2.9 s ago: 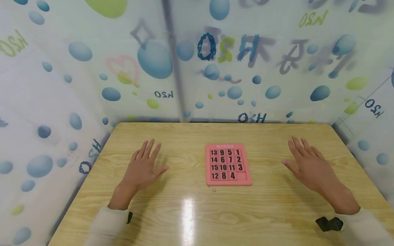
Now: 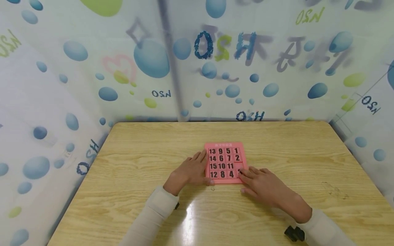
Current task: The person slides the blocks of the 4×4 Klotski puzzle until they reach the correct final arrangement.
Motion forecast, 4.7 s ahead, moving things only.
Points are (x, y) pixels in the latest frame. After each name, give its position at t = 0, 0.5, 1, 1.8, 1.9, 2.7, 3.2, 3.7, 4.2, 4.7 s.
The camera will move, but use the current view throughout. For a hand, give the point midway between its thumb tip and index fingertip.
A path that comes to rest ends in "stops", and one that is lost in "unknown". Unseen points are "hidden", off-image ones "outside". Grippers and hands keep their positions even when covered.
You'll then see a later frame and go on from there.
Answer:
pink number 2 tile: (237, 159) (237, 159) (237, 159) (237, 159) (238, 161) (239, 165) hidden hidden hidden (239, 166)
right hand: (238, 183) (238, 175) (236, 164) (233, 168) (233, 168) (233, 171) (230, 159) (231, 161) (232, 165) (232, 167)

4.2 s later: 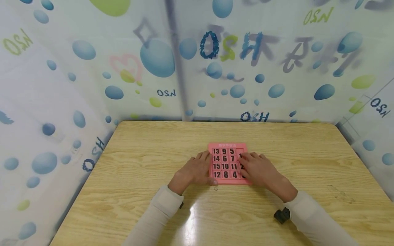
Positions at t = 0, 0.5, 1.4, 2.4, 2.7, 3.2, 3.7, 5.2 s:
right hand: (236, 166) (236, 167) (226, 160) (233, 160) (234, 160) (221, 159) (220, 159) (215, 160)

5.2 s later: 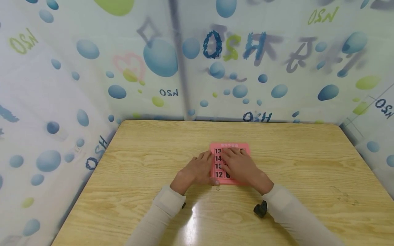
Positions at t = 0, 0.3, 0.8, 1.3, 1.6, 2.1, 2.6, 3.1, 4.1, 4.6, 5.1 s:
pink number 13 tile: (218, 152) (218, 151) (224, 151) stops

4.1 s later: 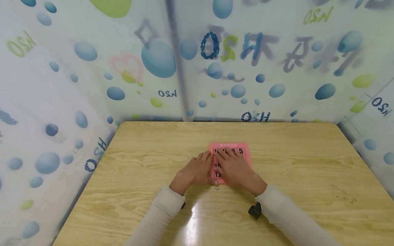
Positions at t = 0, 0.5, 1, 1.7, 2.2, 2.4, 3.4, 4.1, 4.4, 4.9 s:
pink number 5 tile: (241, 151) (241, 151) (241, 151) (241, 151) hidden hidden (240, 151) (233, 151) stops
pink number 9 tile: (233, 151) (233, 151) (233, 151) (233, 151) (233, 151) (230, 151) (225, 151) stops
right hand: (212, 162) (212, 165) (218, 161) (212, 159) (227, 158) (223, 159) (234, 159) (236, 162) (239, 163) (238, 164)

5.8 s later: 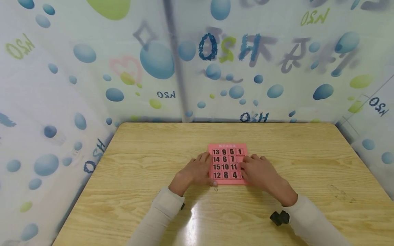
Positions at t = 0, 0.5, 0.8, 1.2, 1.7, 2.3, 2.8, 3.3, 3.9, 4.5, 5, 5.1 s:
pink number 3 tile: hidden hidden hidden (244, 175) (242, 168) stops
pink number 12 tile: (217, 176) (217, 176) (217, 176) (217, 176) (217, 176) (217, 176) (217, 176) (217, 176) (218, 175) (226, 175) hidden hidden
right hand: (238, 169) (237, 169) (236, 167) (241, 180) (242, 176) (233, 184) (232, 184) (229, 185) (216, 185) (222, 183) (213, 179) (213, 180)

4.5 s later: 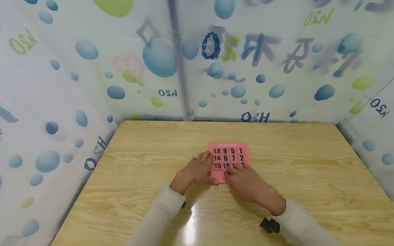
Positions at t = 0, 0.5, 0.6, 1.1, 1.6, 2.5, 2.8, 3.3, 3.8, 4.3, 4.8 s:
pink number 9 tile: (225, 151) (225, 151) (225, 151) (225, 151) (225, 151) (225, 151) (225, 151) (225, 151) (222, 151) (217, 151) (217, 151)
pink number 14 tile: (217, 158) (217, 158) (217, 158) (217, 158) (218, 160) (217, 166) stops
pink number 15 tile: (217, 165) (218, 168) (218, 171) (218, 174) stops
right hand: (224, 182) (214, 178) (214, 179) (212, 169) (213, 169) (214, 164) (213, 160) (215, 168) (215, 160) (222, 158) (220, 160)

